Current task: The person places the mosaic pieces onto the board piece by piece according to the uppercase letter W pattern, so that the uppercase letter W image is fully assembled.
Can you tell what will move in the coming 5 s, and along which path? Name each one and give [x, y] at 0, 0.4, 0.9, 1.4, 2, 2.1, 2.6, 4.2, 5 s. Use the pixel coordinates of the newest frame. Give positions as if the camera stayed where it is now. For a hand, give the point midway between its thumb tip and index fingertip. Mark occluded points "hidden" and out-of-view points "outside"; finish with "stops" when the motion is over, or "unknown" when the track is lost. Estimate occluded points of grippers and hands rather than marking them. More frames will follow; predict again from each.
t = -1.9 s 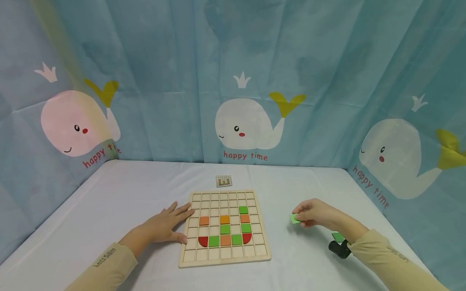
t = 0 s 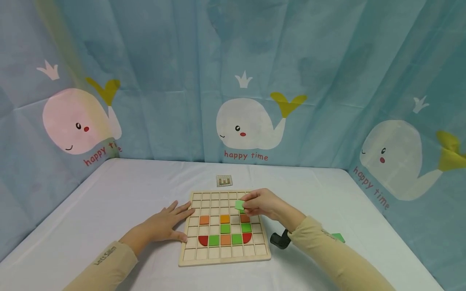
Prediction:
green square mosaic tile: [240, 205] [233, 205] [224, 205] [213, 207] [205, 209] stops
right hand: [236, 205] [228, 204] [220, 204] [208, 206] [201, 209] [201, 209] [201, 211] [291, 196] [330, 225]

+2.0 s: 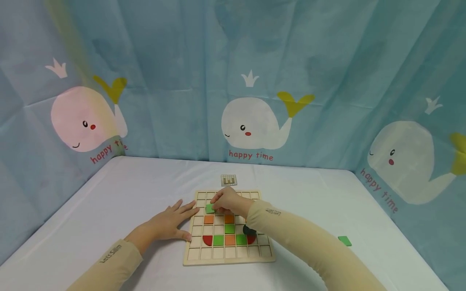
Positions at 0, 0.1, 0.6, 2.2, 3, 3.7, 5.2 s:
green square mosaic tile: [345, 241] [345, 241] [345, 241] [345, 241] [345, 241] [345, 241] [307, 217]
right hand: [206, 208] [206, 209] [205, 210] [296, 198] [336, 228] [341, 242] [300, 217]

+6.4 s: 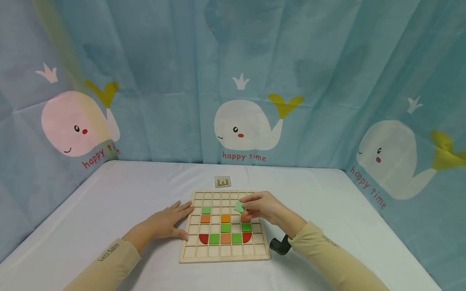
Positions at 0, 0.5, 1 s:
green square mosaic tile: [240, 207] [225, 214] hidden
right hand: [237, 205] [220, 211] unknown

